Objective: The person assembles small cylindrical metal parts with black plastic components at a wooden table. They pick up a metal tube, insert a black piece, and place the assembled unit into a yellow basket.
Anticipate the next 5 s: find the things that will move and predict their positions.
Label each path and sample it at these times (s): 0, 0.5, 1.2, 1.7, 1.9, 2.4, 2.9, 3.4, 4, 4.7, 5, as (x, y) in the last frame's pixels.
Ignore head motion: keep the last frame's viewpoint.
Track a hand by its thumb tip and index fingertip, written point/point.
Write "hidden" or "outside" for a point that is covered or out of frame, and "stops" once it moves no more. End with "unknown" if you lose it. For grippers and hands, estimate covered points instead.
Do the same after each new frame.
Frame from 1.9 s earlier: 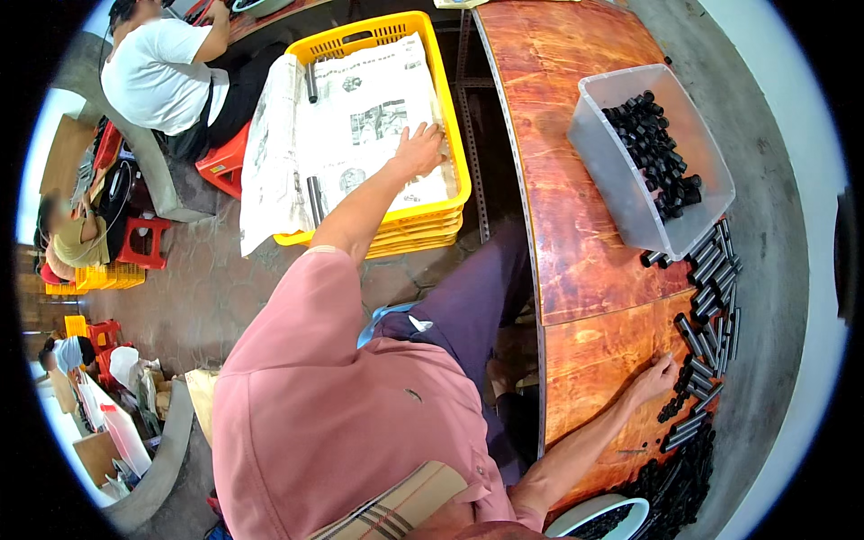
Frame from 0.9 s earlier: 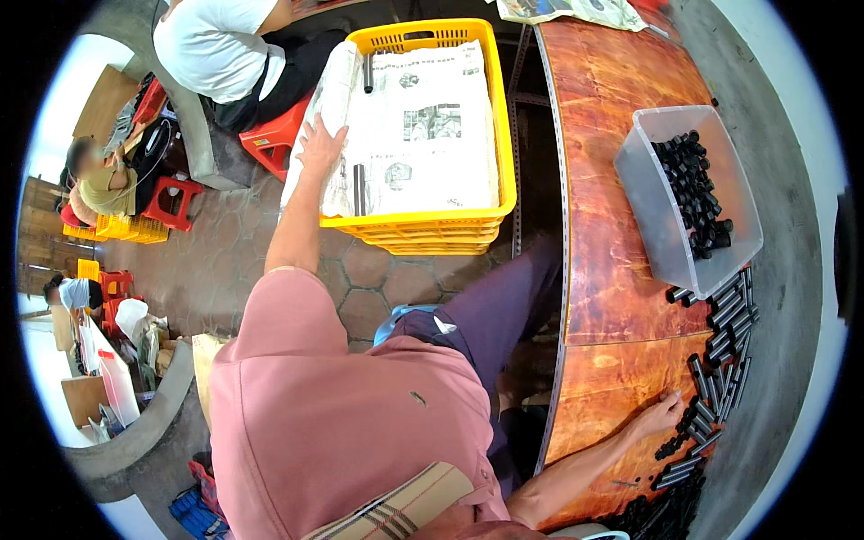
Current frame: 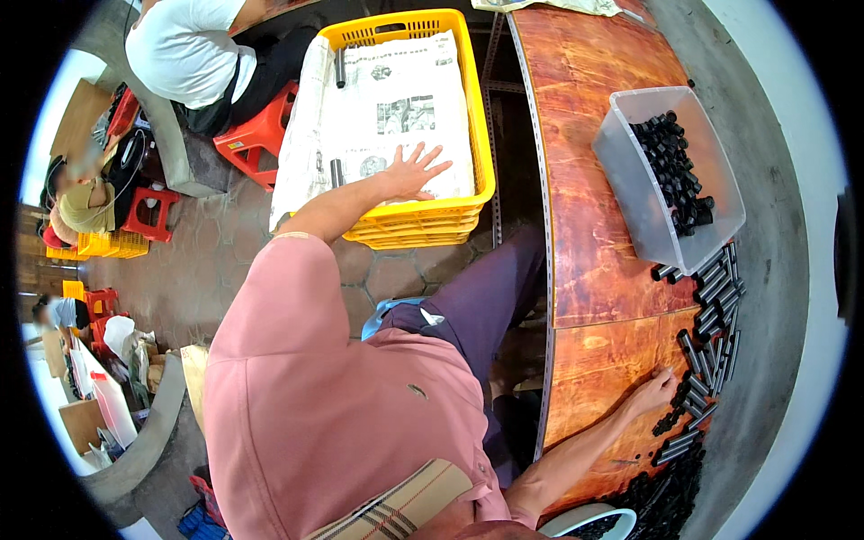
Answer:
newspaper sheet liner: (375, 121) (359, 128) (359, 129) (394, 131) stops
metal tube with side hole: hidden hidden hidden hidden hidden hidden (661, 265) (637, 326) (622, 328) (621, 335) (621, 365)
long black plastic insert: hidden hidden hidden hidden hidden hidden hidden hidden hidden (669, 443) (628, 397)
left hand: (433, 202)/(450, 163) (368, 147)/(351, 112) (314, 171)/(291, 135) (394, 150)/(394, 126) (502, 144)/(513, 119) (657, 303)/(682, 286) (644, 272)/(665, 260) (645, 334)/(651, 324) (647, 313)/(639, 329) (644, 329)/(641, 331) (640, 373)/(644, 366)
right hand: (672, 367)/(660, 369) (670, 369)/(663, 367) (674, 367)/(661, 368) (669, 365)/(661, 367) (666, 365)/(656, 369) (666, 359)/(655, 363) (664, 355)/(655, 352) (678, 375)/(672, 371) (665, 466)/(666, 467) (667, 474)/(668, 469) (620, 429)/(617, 424)

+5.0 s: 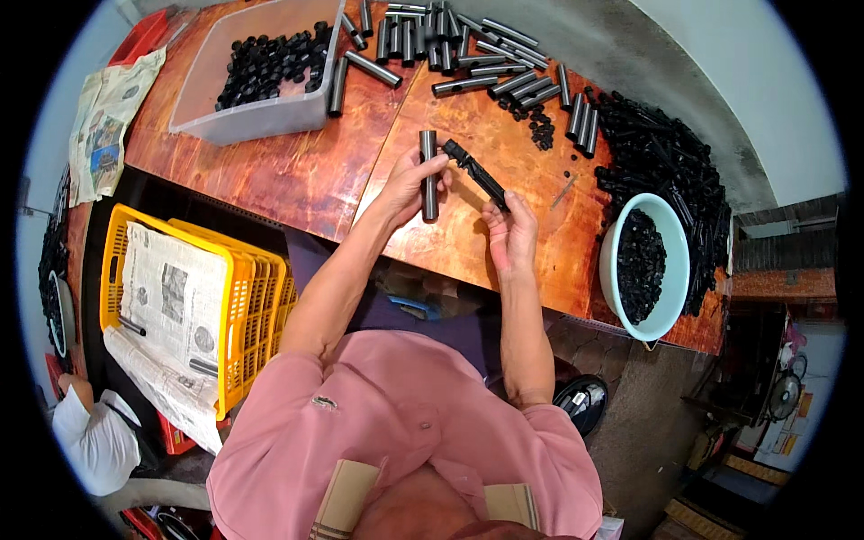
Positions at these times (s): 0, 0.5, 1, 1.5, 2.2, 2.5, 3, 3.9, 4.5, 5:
metal tube with side hole: (429, 175) (425, 173) (429, 165) (418, 154) (410, 150) (412, 150) (420, 151) (436, 140) (429, 133) (426, 129)
long black plastic insert: (477, 174) (455, 178) (475, 198) (461, 226) (447, 218) (447, 219) (443, 211) (450, 200) (449, 192) (444, 188)
left hand: (445, 156)/(447, 147) (441, 146)/(448, 150) (422, 143)/(432, 135) (400, 130)/(418, 131) (391, 127)/(408, 123) (394, 126)/(410, 118) (401, 132)/(424, 125) (432, 145)/(446, 148) (442, 156)/(446, 143) (439, 155)/(443, 141)
right hand: (512, 193)/(506, 194) (464, 199)/(458, 195) (476, 224)/(474, 218) (463, 250)/(469, 241) (452, 241)/(458, 231) (452, 240)/(460, 230) (445, 231)/(453, 221) (449, 220)/(455, 218) (470, 230)/(506, 196) (395, 330)/(378, 308)

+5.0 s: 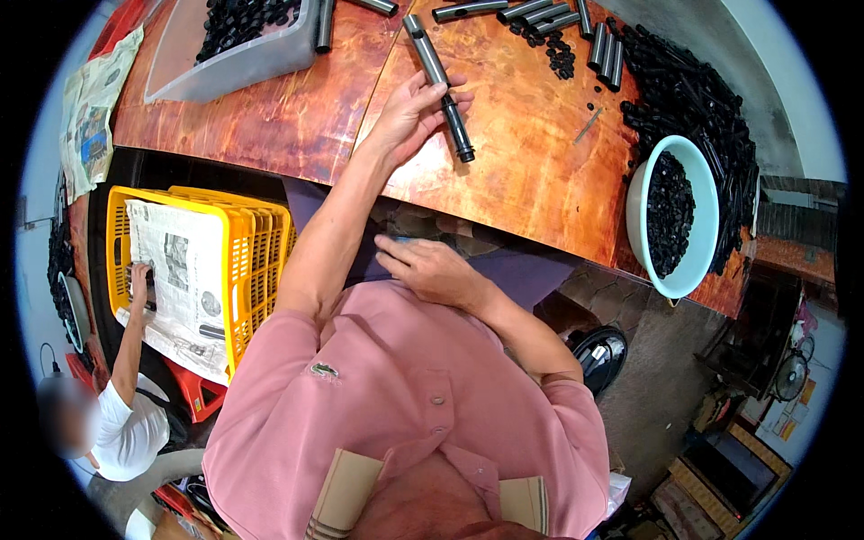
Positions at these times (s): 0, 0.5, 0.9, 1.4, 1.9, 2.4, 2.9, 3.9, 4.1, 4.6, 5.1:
metal tube with side hole: (428, 57) (497, 92) (495, 64) (499, 68) (498, 68) (498, 70) (498, 69) (404, 80) (441, 101) (450, 111) (442, 104)
long black plastic insert: (452, 120) (474, 167) (459, 132) (458, 131) (456, 131) (457, 132) (458, 133) (448, 157) (463, 175) (473, 171) (473, 157)
left hand: (445, 84)/(450, 70) (491, 132)/(504, 116) (478, 98)/(489, 91) (475, 104)/(487, 98) (473, 106)/(487, 101) (472, 107)/(488, 103) (472, 98)/(487, 112) (357, 42)/(402, 49) (400, 53)/(442, 72) (415, 60)/(446, 81) (425, 66)/(436, 75)
right hand: (403, 278)/(384, 256) (526, 86)/(515, 80) (501, 64)/(491, 57) (507, 67)/(497, 62) (506, 69)/(496, 62) (507, 69)/(497, 63) (504, 69)/(492, 65) (522, 191)/(523, 151) (513, 173)/(518, 124) (512, 145)/(504, 123) (483, 172)/(466, 170)

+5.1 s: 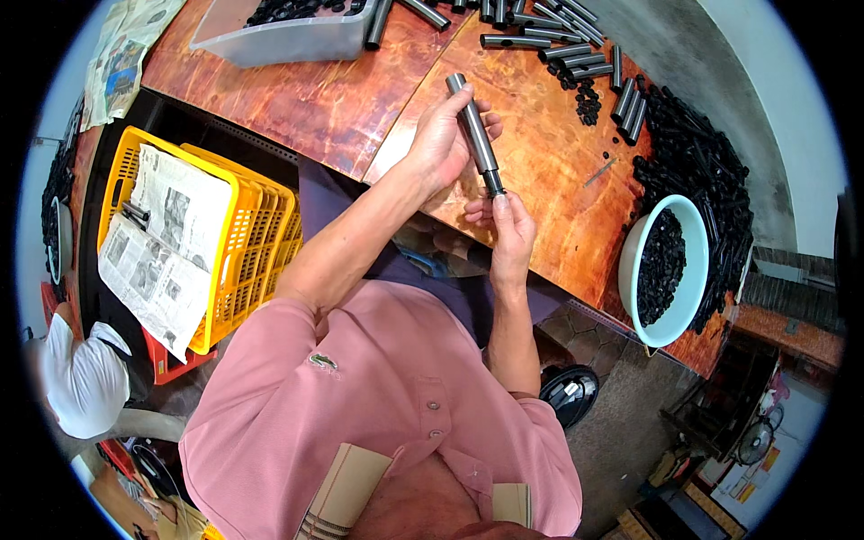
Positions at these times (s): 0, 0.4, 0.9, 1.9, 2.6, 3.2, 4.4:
metal tube with side hole: (473, 124) (470, 130) (465, 129) (499, 168) (488, 159) (493, 164) (476, 159)
long black plastic insert: (491, 180) (486, 190) (486, 190) (503, 227) (497, 223) (493, 222) (461, 205)
left hand: (465, 85)/(473, 95) (469, 88)/(476, 99) (457, 82)/(469, 97) (485, 105)/(504, 133) (474, 108)/(510, 117) (479, 112)/(511, 120) (485, 138)/(495, 130)
right hand: (498, 195)/(481, 190) (479, 193)/(478, 195) (481, 192)/(488, 188) (584, 201)/(566, 163) (478, 196)/(495, 182) (477, 198)/(505, 182) (607, 175)/(611, 188)

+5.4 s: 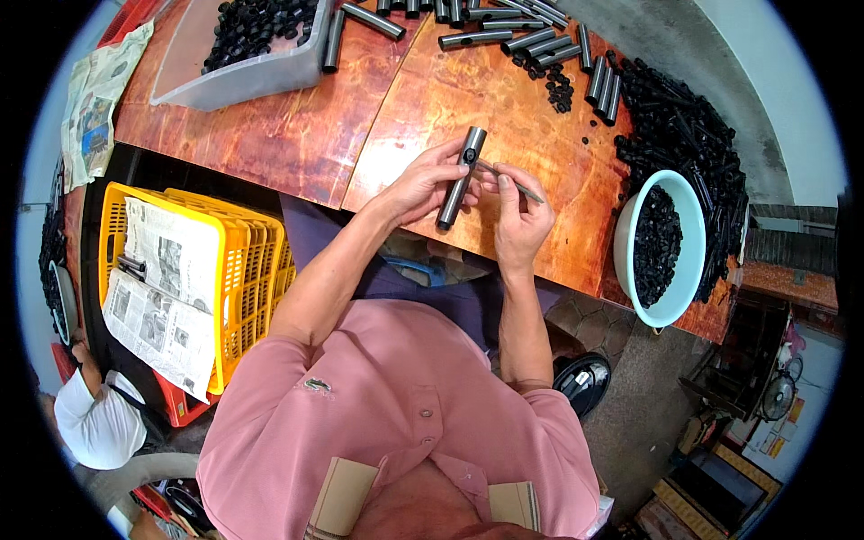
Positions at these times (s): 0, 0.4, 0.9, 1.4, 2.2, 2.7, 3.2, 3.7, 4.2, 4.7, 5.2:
thin metal pick tool: (510, 182) (507, 182) (518, 176) (523, 196) (523, 188) (493, 185) (487, 189) (484, 198) (474, 203) (475, 199) (499, 192)
right hand: (503, 176)/(500, 168) (503, 175)/(498, 168) (523, 173)/(518, 163) (524, 185)/(539, 164) (515, 176)/(505, 168) (488, 179)/(490, 172) (478, 183)/(483, 174) (476, 186)/(478, 180) (473, 188)/(475, 179) (471, 188)/(475, 175) (493, 182)/(490, 178)

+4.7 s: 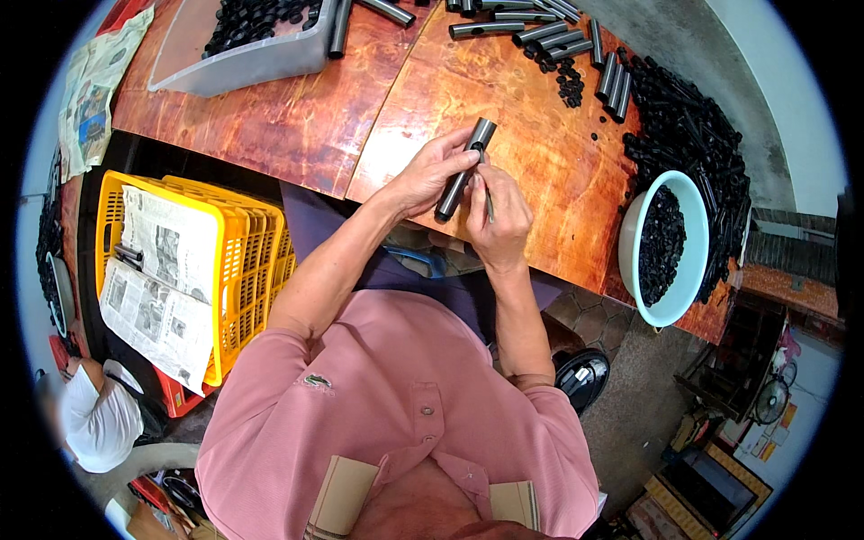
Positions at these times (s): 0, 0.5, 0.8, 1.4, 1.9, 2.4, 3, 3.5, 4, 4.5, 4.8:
metal tube with side hole: (464, 169) (465, 171) (466, 169) (462, 163) (463, 162) (460, 161) (460, 158) (451, 158) (447, 160) (443, 150) (455, 155)
long black plastic insert: (441, 217) (438, 218) (443, 219) (444, 214) (444, 215) (443, 212) (449, 210) (466, 208) hidden hidden hidden
thin metal pick tool: (486, 193) (510, 187) (520, 192) (512, 194) (514, 190) (586, 189) (589, 195) stops
left hand: (479, 154)/(492, 137) (479, 154)/(493, 142) (473, 142)/(490, 137) (460, 134)/(483, 130) (461, 136)/(483, 134) (457, 132)/(482, 127) (455, 130)/(474, 123) (436, 110)/(459, 125) (414, 114)/(455, 133) (422, 107)/(454, 107) (439, 116)/(471, 110)
right hand: (479, 181)/(485, 167) (503, 175)/(499, 170) (513, 178)/(510, 172) (505, 185)/(506, 178) (509, 180)/(511, 169) (592, 214)/(587, 183) (492, 206)/(496, 188) (501, 167)/(494, 153) (493, 177)/(503, 152) (457, 180)/(470, 161) (447, 184)/(455, 164)

